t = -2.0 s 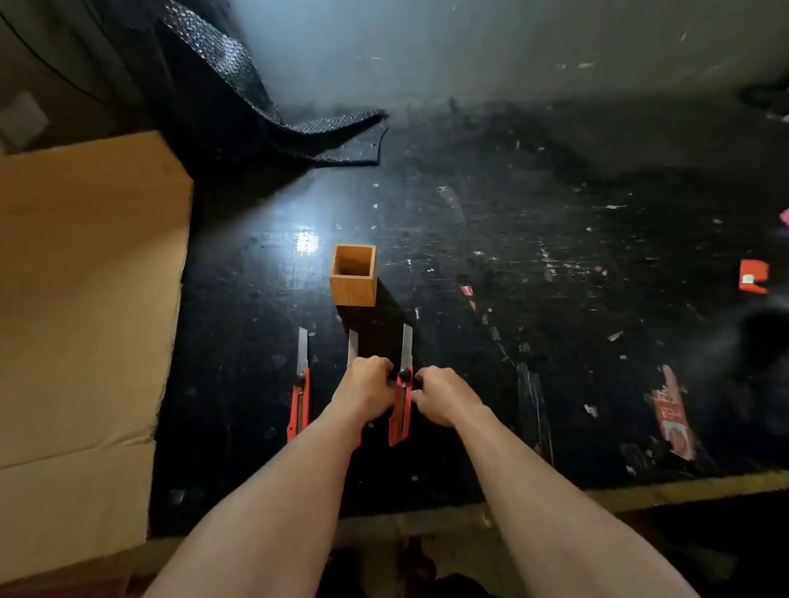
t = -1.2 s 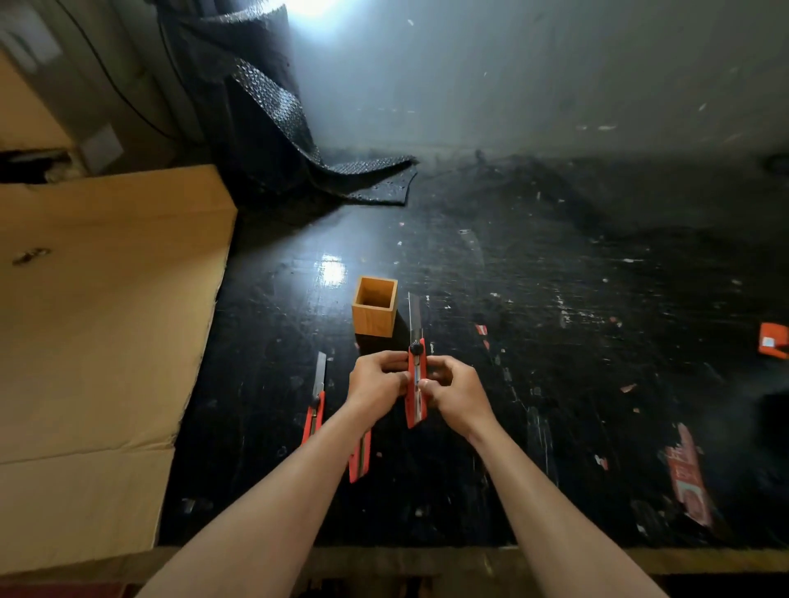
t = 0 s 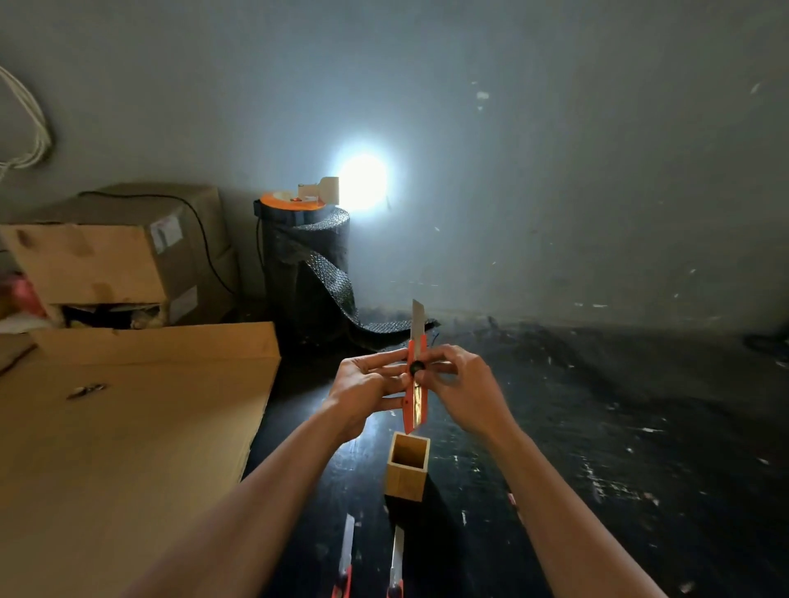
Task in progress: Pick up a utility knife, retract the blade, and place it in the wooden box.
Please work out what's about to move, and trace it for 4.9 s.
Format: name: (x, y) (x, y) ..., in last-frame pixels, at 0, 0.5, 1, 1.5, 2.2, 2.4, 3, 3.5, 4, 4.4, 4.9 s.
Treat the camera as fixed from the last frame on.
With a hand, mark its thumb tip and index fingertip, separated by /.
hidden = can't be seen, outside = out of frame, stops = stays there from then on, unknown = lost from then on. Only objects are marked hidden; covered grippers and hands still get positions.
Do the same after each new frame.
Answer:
red utility knife: (415, 377) (418, 362) (414, 360) (414, 356) (420, 349) (418, 350) (420, 374) (421, 402) (414, 431) (415, 438) (417, 439)
left hand: (408, 381)/(416, 358) (413, 350)/(417, 336) (406, 350)/(414, 336) (407, 349)/(413, 328) (412, 342)/(416, 322) (412, 341)/(418, 321) (413, 367)/(418, 344) (405, 436)/(400, 402) (413, 469)/(401, 427) (413, 472)/(396, 426) (408, 472)/(391, 427)
right hand: (416, 370)/(418, 358) (415, 362)/(416, 349) (412, 382)/(412, 370) (404, 386)/(417, 372) (410, 375)/(421, 362) (418, 380)/(412, 361) (421, 363)/(430, 341) (421, 390)/(424, 389) (418, 423)/(417, 422) (422, 431)/(419, 427) (436, 429)/(436, 419)

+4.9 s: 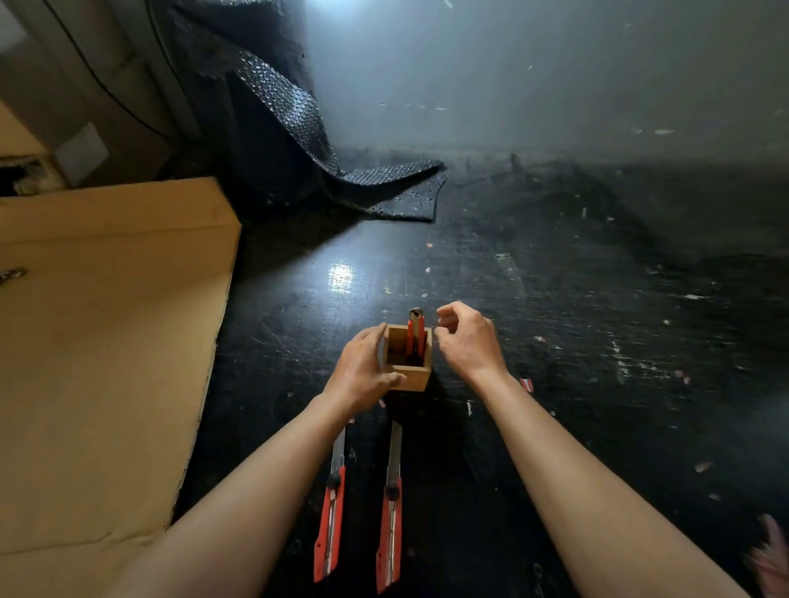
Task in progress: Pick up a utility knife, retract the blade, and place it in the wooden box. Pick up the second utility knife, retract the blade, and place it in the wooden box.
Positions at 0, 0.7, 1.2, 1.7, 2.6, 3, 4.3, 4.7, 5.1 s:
red utility knife: (391, 512) (389, 551) (396, 557) (413, 446) (458, 313) (458, 294) (453, 267) (442, 285) (426, 305)
left hand: (404, 377)/(383, 322) (385, 517)/(388, 496) (394, 512)/(396, 483) (398, 383)/(404, 343) (419, 257)/(435, 203) (422, 245)/(429, 197) (424, 243)/(431, 194) (420, 277)/(431, 222) (397, 309)/(404, 283)
right hand: (441, 328)/(441, 313) (405, 504)/(403, 489) (403, 512)/(401, 489) (429, 378)/(426, 354) (447, 269)/(437, 239) (437, 303)/(435, 275) (434, 300)/(435, 271) (432, 285)/(454, 267) (432, 276)/(434, 243)

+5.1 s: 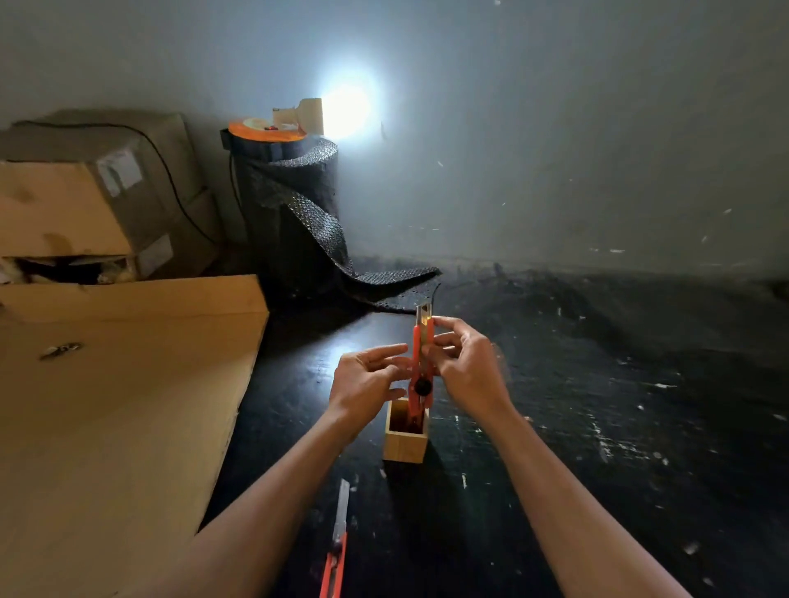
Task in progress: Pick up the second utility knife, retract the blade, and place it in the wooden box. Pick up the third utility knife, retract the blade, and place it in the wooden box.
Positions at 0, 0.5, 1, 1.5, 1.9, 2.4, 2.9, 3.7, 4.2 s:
red utility knife: (422, 360) (404, 388) (394, 406) stops
red utility knife: (335, 551) (335, 551) (335, 551) (335, 551) (335, 551) (329, 569) (355, 487) (419, 328) (417, 323)
left hand: (400, 371)/(406, 352) (407, 439)/(385, 392) (403, 441)/(397, 396) (387, 447)/(371, 419) (338, 530)/(329, 505) (334, 586)/(340, 555) (359, 495)/(366, 465) (408, 344)/(417, 305) (408, 330)/(414, 293)
right hand: (426, 343)/(428, 321) (408, 369)/(409, 359) (402, 386)/(399, 383) (397, 397)/(397, 390) (359, 513)/(361, 497) (339, 581)/(339, 567) (372, 499)/(375, 474) (427, 298)/(421, 283) (419, 334)/(415, 313)

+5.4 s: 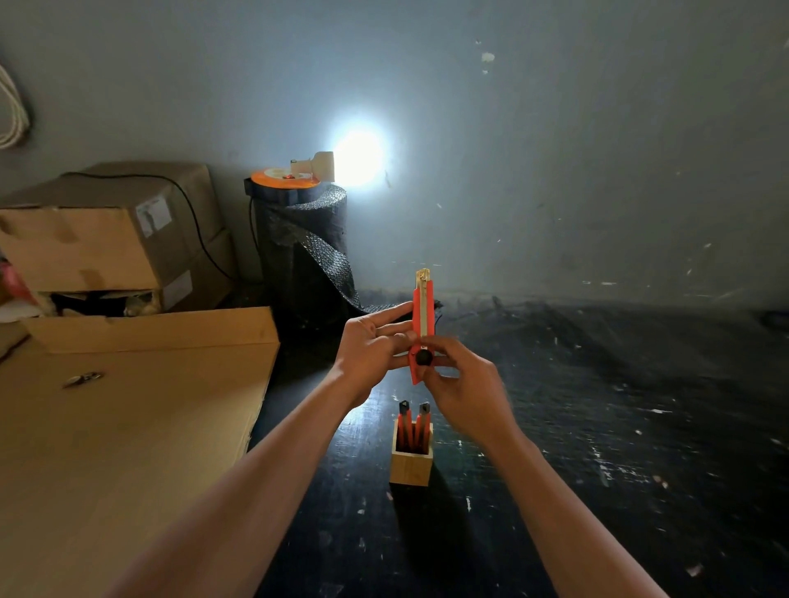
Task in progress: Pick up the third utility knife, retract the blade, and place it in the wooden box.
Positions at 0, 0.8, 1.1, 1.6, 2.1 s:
red utility knife: (422, 327) (422, 340) (423, 353) (429, 391) (419, 420)
left hand: (414, 338)/(417, 308) (412, 352)/(417, 319) (413, 365)/(419, 332) (401, 408)/(394, 391) (413, 453)/(391, 425)
right hand: (419, 365)/(421, 343) (413, 373)/(431, 369) (426, 349)/(437, 325) (435, 383)/(436, 370) (424, 415)/(424, 412)

